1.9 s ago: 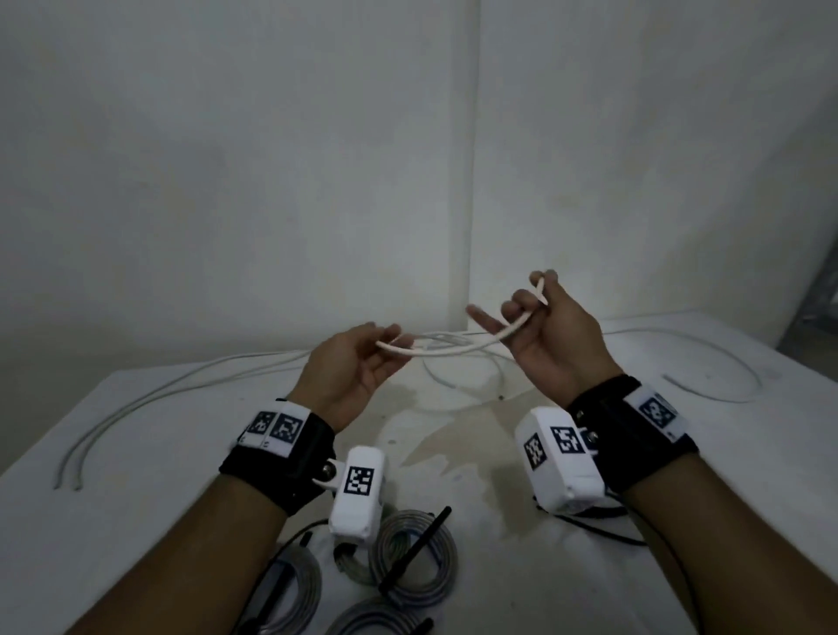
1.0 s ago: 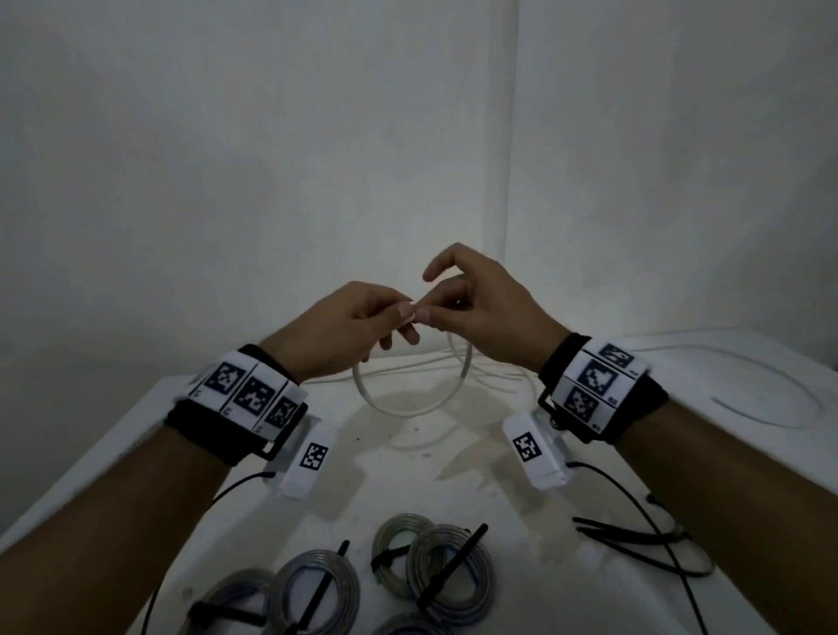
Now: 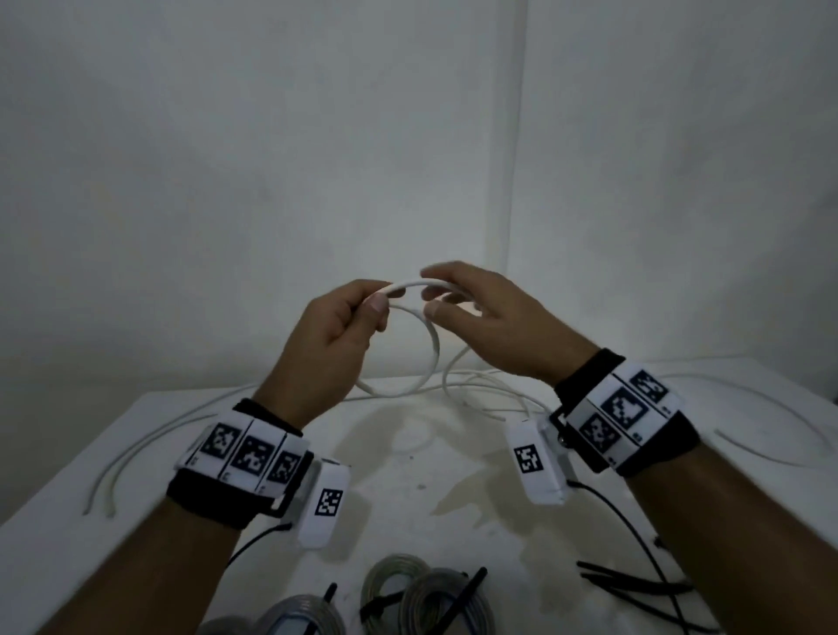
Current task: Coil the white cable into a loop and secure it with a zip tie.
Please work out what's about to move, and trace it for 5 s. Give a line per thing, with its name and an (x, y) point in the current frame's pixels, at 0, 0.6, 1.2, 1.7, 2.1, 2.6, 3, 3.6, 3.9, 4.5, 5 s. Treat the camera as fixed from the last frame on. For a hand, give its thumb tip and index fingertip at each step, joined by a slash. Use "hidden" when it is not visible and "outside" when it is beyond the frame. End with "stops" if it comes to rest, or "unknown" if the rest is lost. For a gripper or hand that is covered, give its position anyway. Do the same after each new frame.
white cable: (412, 312) (386, 333) (373, 319) (376, 318) (379, 315) (386, 309) (403, 291) (395, 288) (387, 278) (392, 276) (391, 284)
left hand: (378, 295)/(399, 301) (354, 325)/(367, 307) (352, 333)/(371, 341) (349, 327)/(374, 338) (345, 331)/(365, 350) (337, 333)/(372, 339) (349, 330)/(385, 324) (371, 344)/(381, 339) (368, 325)/(378, 319) (349, 316)/(377, 326) (345, 316)/(369, 328)
right hand: (428, 307)/(420, 292) (412, 337)/(387, 343) (415, 324)/(391, 348) (413, 319)/(389, 344) (419, 313)/(386, 333) (428, 307)/(390, 325) (440, 294)/(402, 322) (428, 296)/(394, 330) (420, 296)/(383, 328) (424, 298)/(394, 329) (425, 289)/(391, 322)

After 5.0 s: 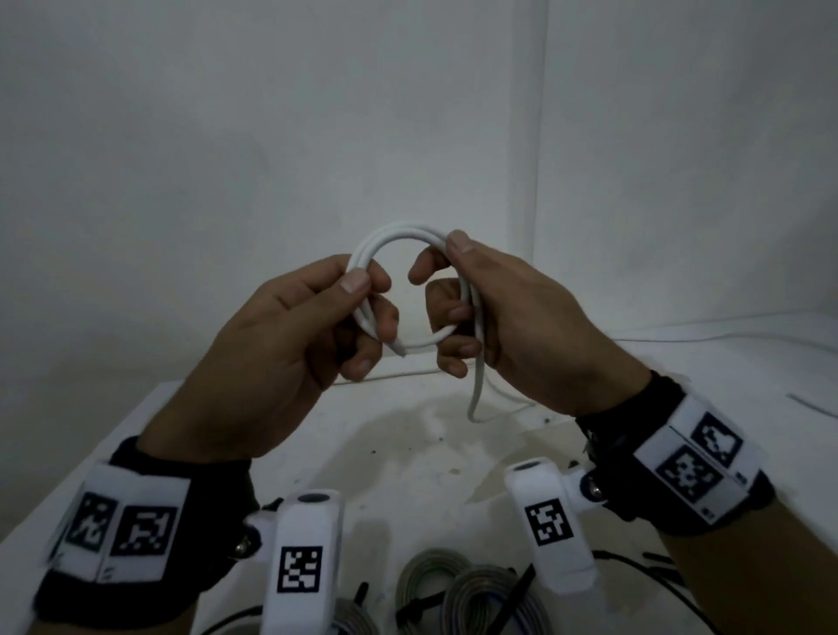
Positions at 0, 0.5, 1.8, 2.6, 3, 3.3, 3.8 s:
white cable: (409, 230) (414, 243) (385, 231) (390, 255) (398, 280) (399, 302) (398, 278)
left hand: (353, 273)/(385, 287) (362, 275)/(400, 313) (339, 258)/(361, 313) (358, 271)/(377, 319) (371, 287)/(368, 343) (368, 270)/(386, 351) (359, 278)/(395, 329)
right hand: (452, 236)/(411, 280) (455, 248)/(413, 279) (441, 259)/(412, 290) (442, 276)/(412, 290) (437, 283)/(422, 338) (427, 289)/(418, 351) (431, 285)/(390, 285)

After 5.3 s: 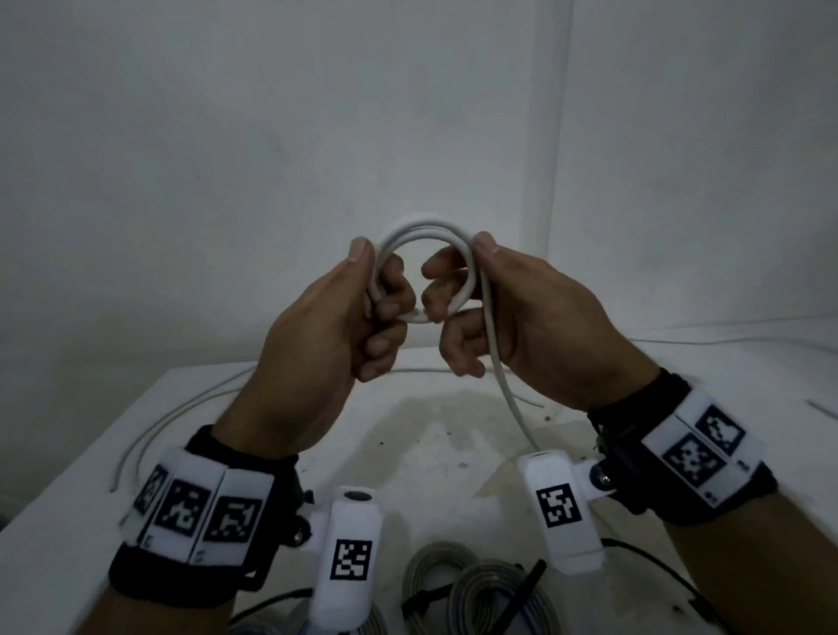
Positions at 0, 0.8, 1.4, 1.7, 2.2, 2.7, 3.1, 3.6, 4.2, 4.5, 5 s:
white cable: (424, 228) (430, 225) (451, 219) (434, 265) (426, 234) (425, 204) (428, 217) (414, 186) (408, 292) (410, 267) (405, 280)
left hand: (366, 246)/(407, 284) (390, 286)/(405, 293) (437, 304)/(431, 313) (416, 308)/(427, 338) (389, 281)/(408, 313) (404, 281)/(426, 284) (423, 293)/(433, 306) (384, 257)/(412, 258) (374, 267)/(418, 284) (372, 251)/(405, 263) (422, 286)/(444, 284)
right hand: (478, 239)/(428, 279) (481, 236)/(427, 263) (497, 226)/(423, 260) (464, 247)/(420, 313) (477, 230)/(446, 291) (484, 219)/(433, 266) (478, 229)/(444, 274) (483, 244)/(426, 226) (435, 305)/(428, 338) (445, 268)/(404, 281) (428, 273)/(415, 284)

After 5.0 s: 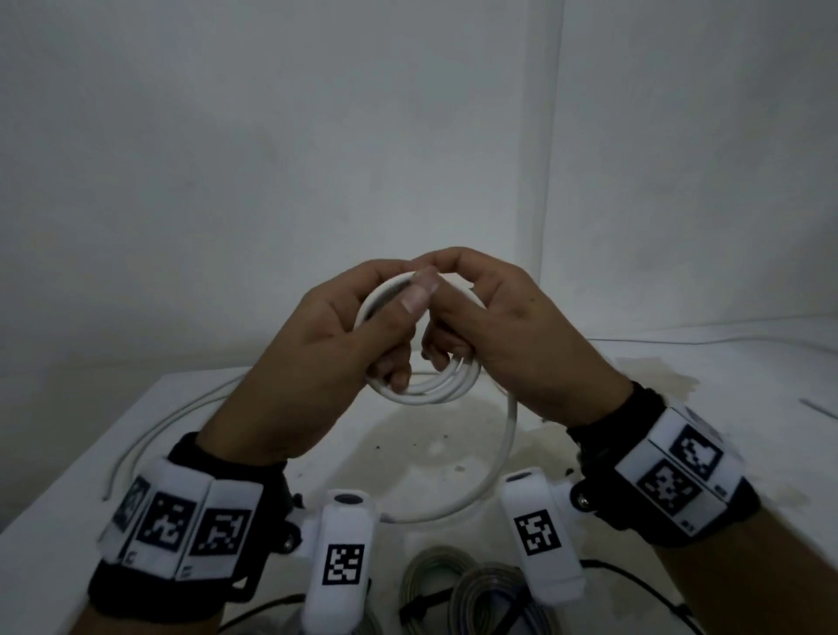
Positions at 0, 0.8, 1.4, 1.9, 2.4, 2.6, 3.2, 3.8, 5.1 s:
white cable: (398, 283) (406, 277) (410, 255) (410, 249) (417, 264) (415, 243) (421, 233) (399, 236) (436, 230)
left hand: (415, 289)/(437, 287) (372, 267)/(421, 270) (367, 260)/(403, 245) (367, 259)/(410, 244) (382, 270)/(422, 264) (360, 258)/(400, 236) (373, 262)/(398, 277) (343, 250)/(386, 234) (406, 270)/(405, 273)
right hand: (421, 276)/(408, 287) (431, 274)/(416, 282) (446, 254)/(417, 251) (446, 257)/(406, 242) (449, 258)/(406, 244) (456, 250)/(411, 230) (463, 243)/(423, 221) (455, 257)/(408, 238) (477, 231)/(432, 228)

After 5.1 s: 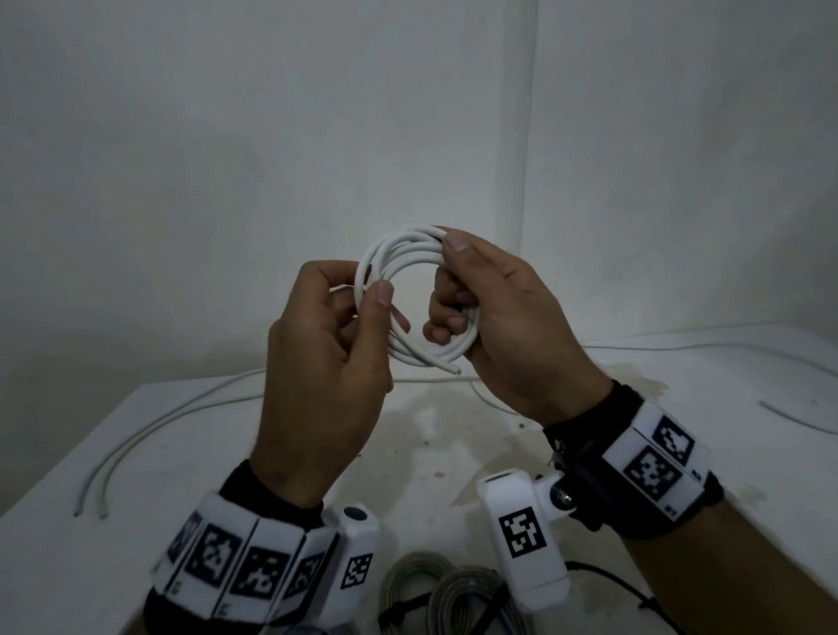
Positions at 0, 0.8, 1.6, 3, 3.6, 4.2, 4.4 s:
white cable: (412, 245) (405, 256) (404, 272) (396, 296) (442, 238) (446, 225) (437, 228)
left hand: (383, 284)/(382, 286) (389, 312)/(374, 323) (412, 344)/(377, 335) (372, 292)/(395, 343) (415, 333)/(430, 296) (420, 324)/(417, 333) (423, 320)/(424, 336)
right hand: (452, 245)/(409, 243) (440, 255)/(407, 266) (437, 264)/(410, 288) (426, 279)/(385, 290) (488, 247)/(452, 226) (492, 240)/(461, 210) (483, 242)/(450, 212)

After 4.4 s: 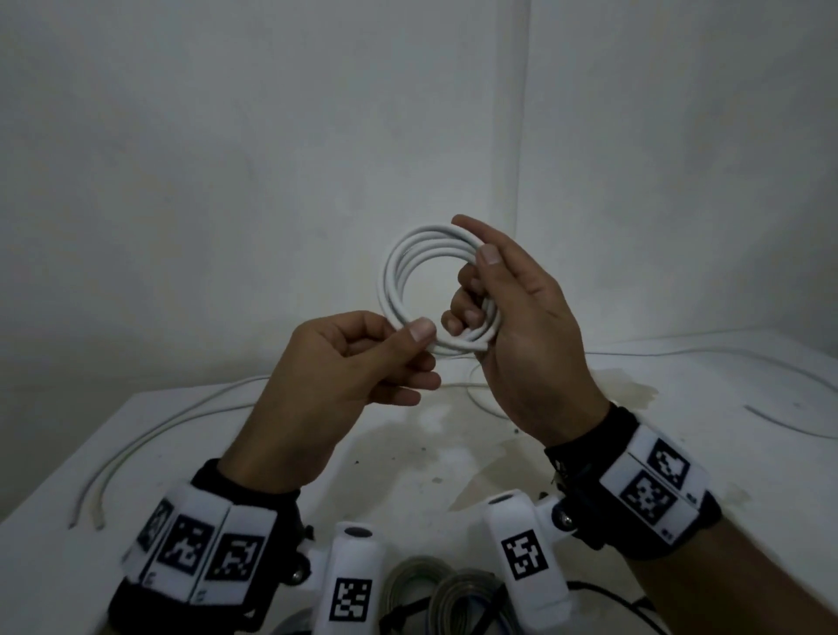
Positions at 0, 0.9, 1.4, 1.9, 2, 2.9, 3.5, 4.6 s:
white cable: (436, 241) (405, 266) (417, 264) (413, 285) (413, 276) (409, 303) (527, 381) (546, 390)
left hand: (423, 330)/(423, 344) (397, 338)/(384, 333) (444, 383)/(416, 322) (362, 297)/(397, 342) (364, 293)/(396, 334) (374, 300)/(412, 284) (501, 361)/(513, 379) (518, 364)/(524, 388)
right hand: (480, 254)/(448, 225) (456, 271)/(417, 252) (461, 268)/(425, 251) (451, 287)/(407, 267) (455, 280)/(415, 259) (435, 298)/(398, 288) (554, 369)/(534, 381) (597, 351)/(594, 345)

